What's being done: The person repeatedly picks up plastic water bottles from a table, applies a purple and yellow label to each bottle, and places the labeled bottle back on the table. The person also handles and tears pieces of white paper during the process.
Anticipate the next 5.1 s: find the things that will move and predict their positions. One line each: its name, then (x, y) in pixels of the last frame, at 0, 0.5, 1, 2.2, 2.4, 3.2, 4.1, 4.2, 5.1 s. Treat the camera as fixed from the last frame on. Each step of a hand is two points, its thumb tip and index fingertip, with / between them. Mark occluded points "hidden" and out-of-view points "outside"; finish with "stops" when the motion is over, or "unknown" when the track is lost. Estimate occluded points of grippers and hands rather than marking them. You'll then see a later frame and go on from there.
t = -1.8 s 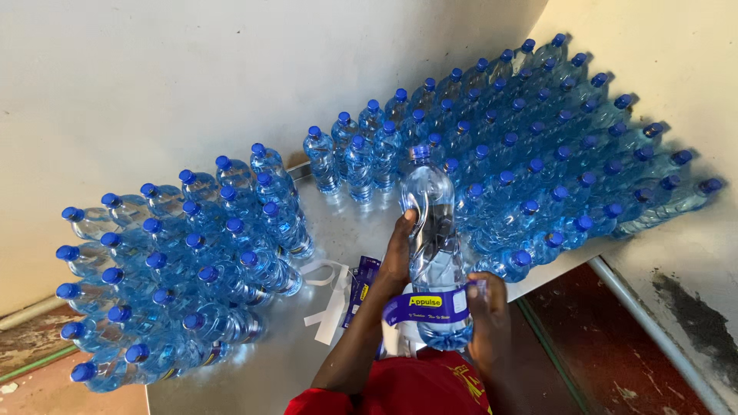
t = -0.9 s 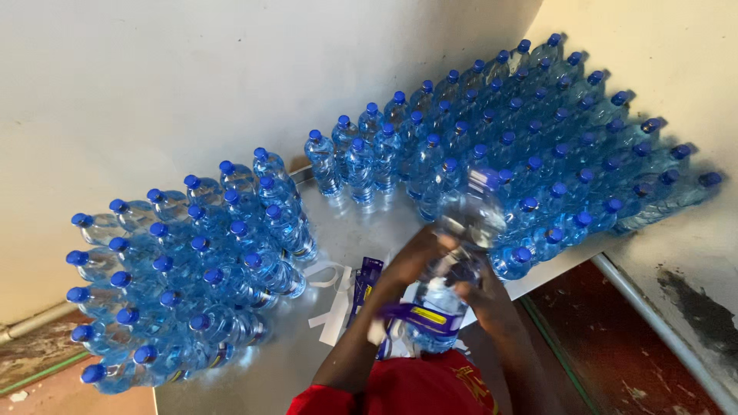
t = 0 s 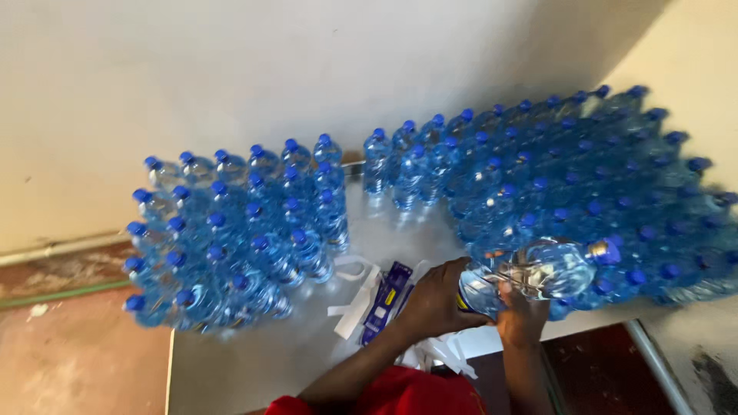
clear blue-capped water bottle: (536, 274) (413, 295) (286, 297) (290, 292) stops
purple and yellow label: (465, 300) (389, 344) hidden hidden hidden hidden hidden hidden hidden
purple and yellow label: hidden hidden hidden (400, 290) (392, 280) (439, 279) (449, 281) (448, 282) (553, 259)
left hand: (489, 328)/(471, 267) (373, 303)/(385, 298) (306, 279)/(277, 268) (366, 273)/(354, 256) (387, 262)/(383, 249) (437, 260)/(438, 264) (451, 269)/(452, 271) (448, 269)/(451, 272) (460, 312)/(457, 303)
right hand: (503, 291)/(529, 260) (406, 325)/(393, 287) (313, 300)/(320, 263) (417, 275)/(412, 259) (428, 276)/(422, 259) (463, 273)/(462, 271) (458, 293)/(455, 298) (456, 290)/(451, 295) (576, 282)/(581, 281)

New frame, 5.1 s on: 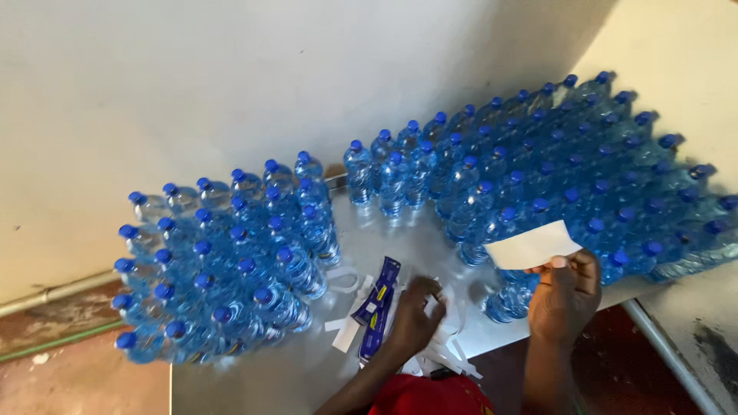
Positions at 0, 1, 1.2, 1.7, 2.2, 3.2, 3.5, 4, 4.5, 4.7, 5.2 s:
clear blue-capped water bottle: (393, 186) (393, 186) (393, 186) (393, 186) (393, 186) (402, 215) (417, 216) (431, 222) (435, 223) (433, 224) (422, 242)
purple and yellow label: (532, 247) (443, 280) (454, 272) (411, 246) (466, 281) (437, 264) (440, 269) (455, 281) (456, 280) (451, 284) (416, 298)
white backing paper strip: hidden (476, 284) (480, 279) (505, 358) hidden hidden hidden hidden hidden hidden hidden
left hand: (446, 309)/(443, 301) (461, 282)/(464, 290) (436, 262)/(442, 268) (374, 220)/(377, 222) (462, 336)/(467, 325) (403, 203)/(410, 201) (400, 203)/(426, 208) (416, 214)/(434, 233) (420, 218)/(444, 228) (416, 221)/(445, 229) (387, 230)/(439, 233)
right hand: (551, 266)/(557, 265) (487, 292)/(484, 285) (496, 295)/(493, 289) (530, 356)/(521, 365) (473, 292)/(458, 276) (461, 257)/(467, 261) (466, 260)/(472, 263) (480, 274)/(490, 276) (480, 278)/(491, 278) (473, 275)/(482, 276) (457, 268)/(442, 257)

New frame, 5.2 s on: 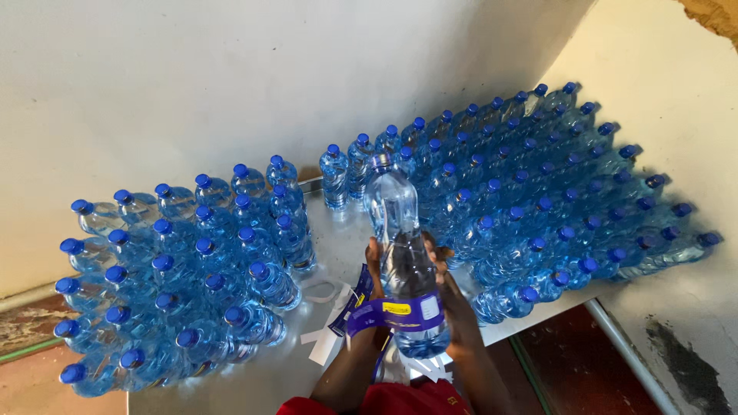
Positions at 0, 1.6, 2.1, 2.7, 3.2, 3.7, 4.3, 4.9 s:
clear blue-capped water bottle: (405, 256) (500, 260) (348, 295) (286, 310) stops
purple and yellow label: (398, 312) (440, 309) hidden hidden hidden hidden hidden hidden
purple and yellow label: hidden hidden hidden hidden (357, 300) (381, 288) (416, 294) (429, 303)
left hand: (371, 246)/(425, 250) (459, 331)/(433, 266) (355, 337)/(340, 287) (327, 347)/(316, 345) (358, 310)/(349, 307) (387, 264)/(398, 270) (421, 275)/(422, 280) (427, 287)/(430, 289)
right hand: (441, 283)/(424, 270) (478, 286)/(477, 250) (350, 325)/(353, 299) (278, 338)/(282, 286) (363, 276)/(367, 271) (401, 282)/(399, 266) (441, 282)/(437, 280) (443, 292)/(439, 296)

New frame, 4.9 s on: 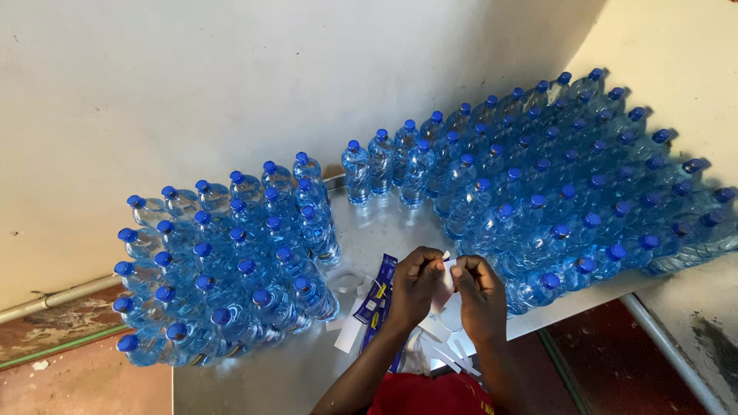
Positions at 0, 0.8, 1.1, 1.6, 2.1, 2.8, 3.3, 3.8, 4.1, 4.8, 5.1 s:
purple and yellow label: (444, 284) (453, 283) (455, 307) (459, 291) (519, 279) (486, 291) (482, 292) (490, 336) (478, 273) (476, 283) (431, 256)
white backing paper strip: hidden hidden hidden hidden hidden hidden hidden hidden (496, 291) (535, 295) (575, 311)
left hand: (441, 266)/(444, 269) (446, 263)/(450, 262) (450, 264)/(455, 262) (450, 262)/(456, 267) (463, 336)/(467, 331) (482, 294)/(487, 286) (474, 295)/(473, 290) (488, 324)/(488, 285) (486, 298)/(485, 295) (451, 283)/(456, 282) (409, 251)/(417, 250)
right hand: (458, 273)/(455, 277) (458, 268)/(459, 277) (460, 273)/(455, 273) (474, 279)/(471, 285) (543, 283)/(542, 280) (491, 296)/(492, 279) (520, 293)/(514, 291) (516, 297)/(509, 295) (511, 299)/(508, 294) (563, 309)/(561, 307) (668, 361)/(658, 349)

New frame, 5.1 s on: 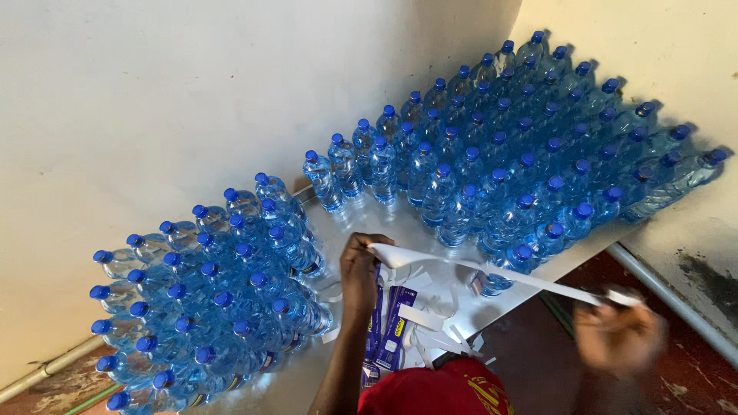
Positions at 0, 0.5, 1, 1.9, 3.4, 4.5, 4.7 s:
clear blue-capped water bottle: (322, 182) (322, 182) (322, 182) (322, 179) (409, 240) (384, 244) (409, 249)
purple and yellow label: (395, 256) (407, 257) (431, 230) (434, 302) (413, 298) (380, 301) (398, 307)
left hand: (374, 256)/(381, 253) (398, 257)/(406, 255) (394, 245)/(397, 248) (343, 169)/(309, 155) (393, 242)/(417, 231) (357, 250)/(391, 233) (377, 248)/(394, 250)
right hand: (641, 314)/(629, 304) (515, 344)/(529, 315) (450, 273)/(475, 228) (433, 285)/(442, 289) (451, 297)/(454, 301) (443, 299)/(413, 283) (434, 269)/(428, 236)

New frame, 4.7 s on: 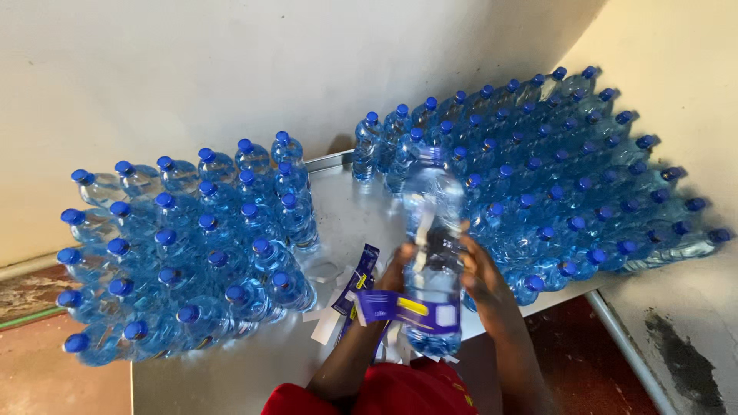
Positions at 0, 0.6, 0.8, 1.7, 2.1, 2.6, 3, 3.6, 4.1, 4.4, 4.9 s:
clear blue-capped water bottle: (432, 254) (518, 238) (513, 255) (403, 264) (399, 239) (335, 235) (302, 251) stops
purple and yellow label: (412, 310) (436, 255) (435, 283) (375, 304) (370, 271) hidden hidden hidden hidden hidden hidden
purple and yellow label: hidden hidden hidden hidden hidden hidden hidden (339, 292) (360, 294) (376, 275) (395, 276)
purple and yellow label: hidden hidden hidden hidden hidden hidden hidden hidden (367, 294) (397, 283) (398, 235)
white paper scraps: hidden hidden hidden (309, 331) (300, 314) (309, 330) (285, 380) outside hidden hidden hidden
left hand: (403, 246)/(419, 251) (464, 317)/(441, 264) (464, 310)/(449, 259) (345, 259)/(336, 256) (331, 289)/(335, 281) (319, 346)/(315, 326) unknown
right hand: (465, 283)/(454, 245) (507, 244)/(521, 233) (505, 271)/(499, 239) (401, 279)/(421, 232) (393, 252)/(407, 220) (323, 251)/(348, 217) (288, 270)/(305, 228) (336, 261)/(333, 258) (378, 266)/(371, 250) (407, 254)/(402, 228) (415, 265)/(410, 267)

